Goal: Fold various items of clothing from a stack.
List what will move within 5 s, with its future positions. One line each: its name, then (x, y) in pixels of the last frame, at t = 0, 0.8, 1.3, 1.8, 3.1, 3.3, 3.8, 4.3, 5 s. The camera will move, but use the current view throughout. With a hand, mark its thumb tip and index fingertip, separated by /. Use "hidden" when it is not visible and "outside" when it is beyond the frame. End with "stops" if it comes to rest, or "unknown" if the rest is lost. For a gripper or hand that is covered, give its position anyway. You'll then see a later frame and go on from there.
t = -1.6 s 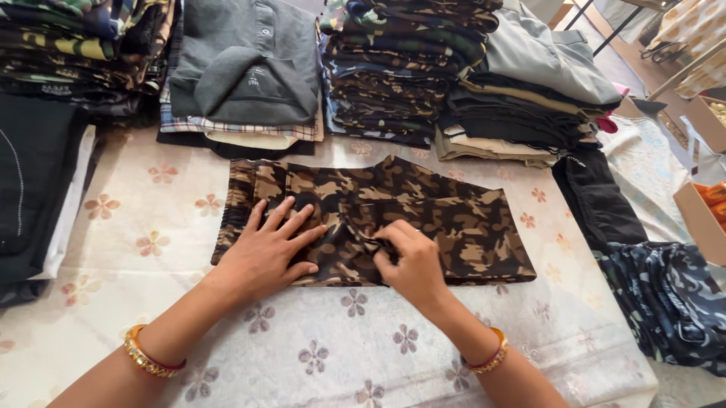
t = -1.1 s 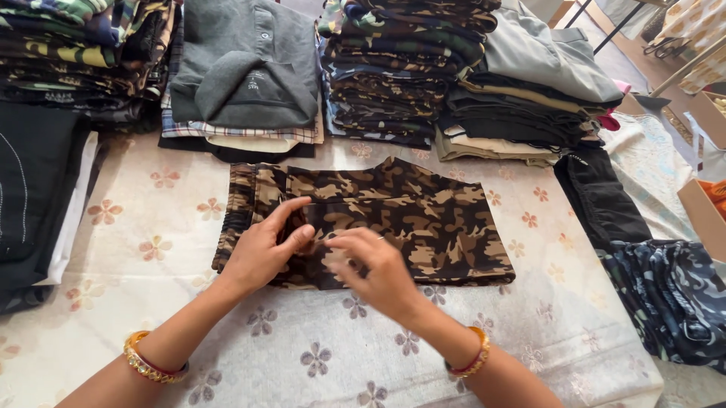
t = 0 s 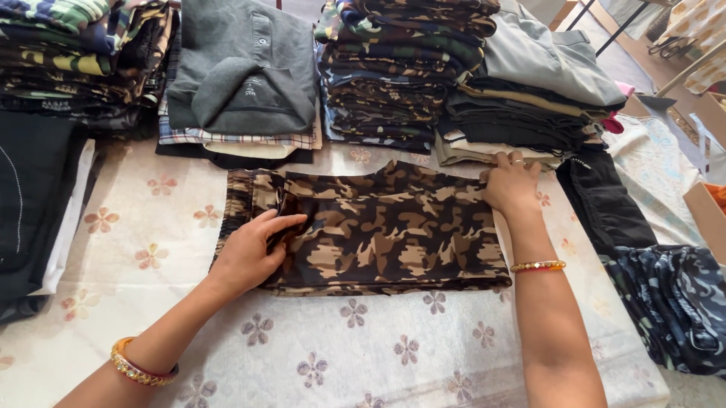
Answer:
brown camouflage pants: (365, 231) (360, 227) (363, 231) (358, 228) (353, 234) (355, 232) (361, 232) (385, 231) (332, 229)
left hand: (283, 245)/(303, 216) (276, 242)/(294, 204) (277, 234)/(281, 200) (317, 270)/(323, 224) (240, 203)/(243, 184) (236, 204)/(237, 178) (252, 212)/(225, 166) (264, 219)/(255, 182) (289, 219)/(277, 179)
right hand: (490, 192)/(479, 182) (444, 214)/(453, 185) (368, 265)/(370, 217) (451, 216)/(460, 190) (458, 214)/(474, 193) (469, 216)/(481, 195) (467, 239)/(474, 201) (484, 236)/(491, 201) (298, 261)/(286, 216)

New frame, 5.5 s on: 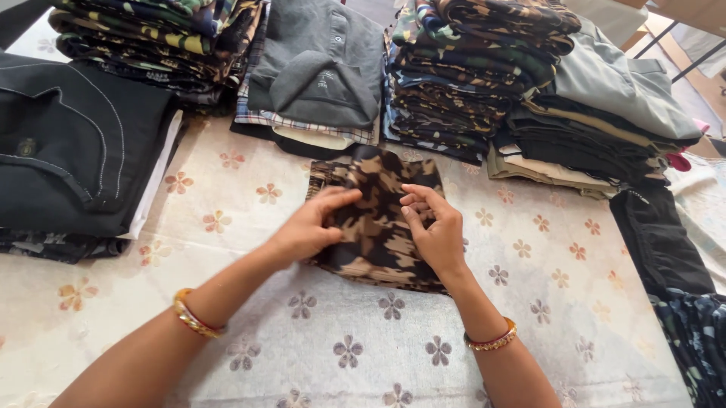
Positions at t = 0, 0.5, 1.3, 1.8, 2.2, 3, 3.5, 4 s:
brown camouflage pants: (378, 222) (368, 216) (369, 219) (372, 217) (373, 219) (428, 258) (424, 264) (415, 265)
left hand: (343, 238)/(363, 195) (324, 212)/(324, 178) (333, 211)/(300, 195) (333, 213)/(330, 217) (334, 201)/(338, 206) (418, 331)/(435, 295) (348, 193)/(353, 184) (350, 198)/(346, 198)
right hand: (404, 208)/(404, 185) (366, 241)/(366, 210) (338, 267)/(332, 225) (338, 266)/(334, 221) (405, 212)/(405, 190) (532, 242)/(533, 233) (391, 328)/(376, 280) (431, 276)/(416, 261)

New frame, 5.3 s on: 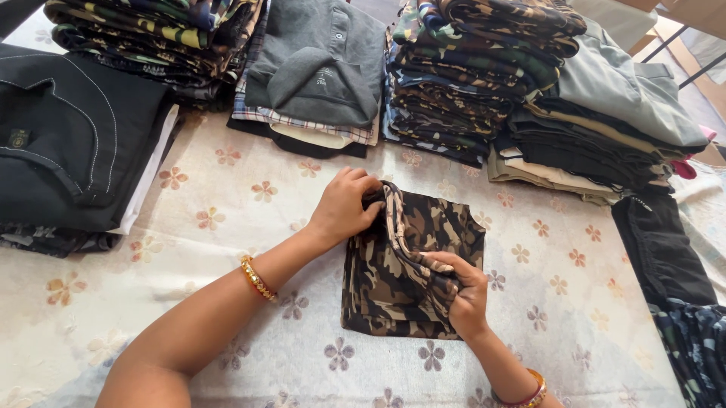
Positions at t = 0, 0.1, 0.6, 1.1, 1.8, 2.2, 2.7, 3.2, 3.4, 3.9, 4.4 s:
left hand: (377, 200)/(376, 190) (377, 201)/(375, 193) (358, 195)/(360, 187) (350, 190)/(364, 182) (349, 187)/(362, 184) (413, 254)/(415, 218) (392, 244)/(398, 206) (385, 314)/(400, 276) (382, 331)/(396, 290) (385, 298)/(387, 285) (388, 263)/(395, 251)
right hand: (433, 274)/(427, 257) (431, 276)/(425, 258) (422, 282)/(413, 263) (390, 309)/(375, 277) (459, 222)/(460, 205) (411, 247)/(420, 210) (445, 260)/(455, 228) (418, 321)/(412, 284) (414, 329)/(409, 290) (419, 326)/(408, 281) (441, 299)/(423, 269)

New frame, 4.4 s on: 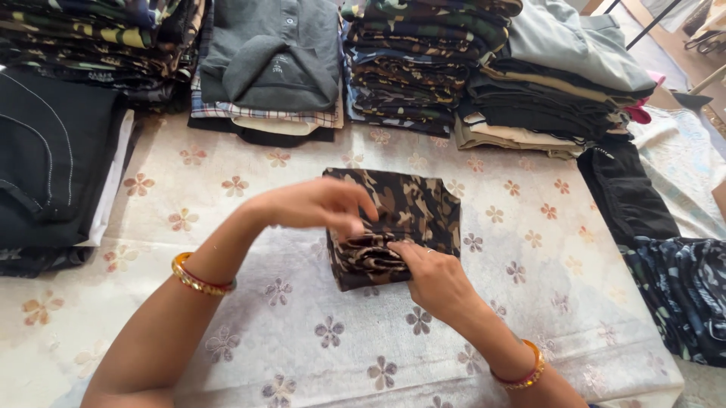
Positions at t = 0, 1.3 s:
brown camouflage pants: (392, 229) (724, 271)
left hand: (356, 241)/(363, 228) (309, 173)/(314, 171)
right hand: (415, 269)/(394, 242) (719, 295)/outside

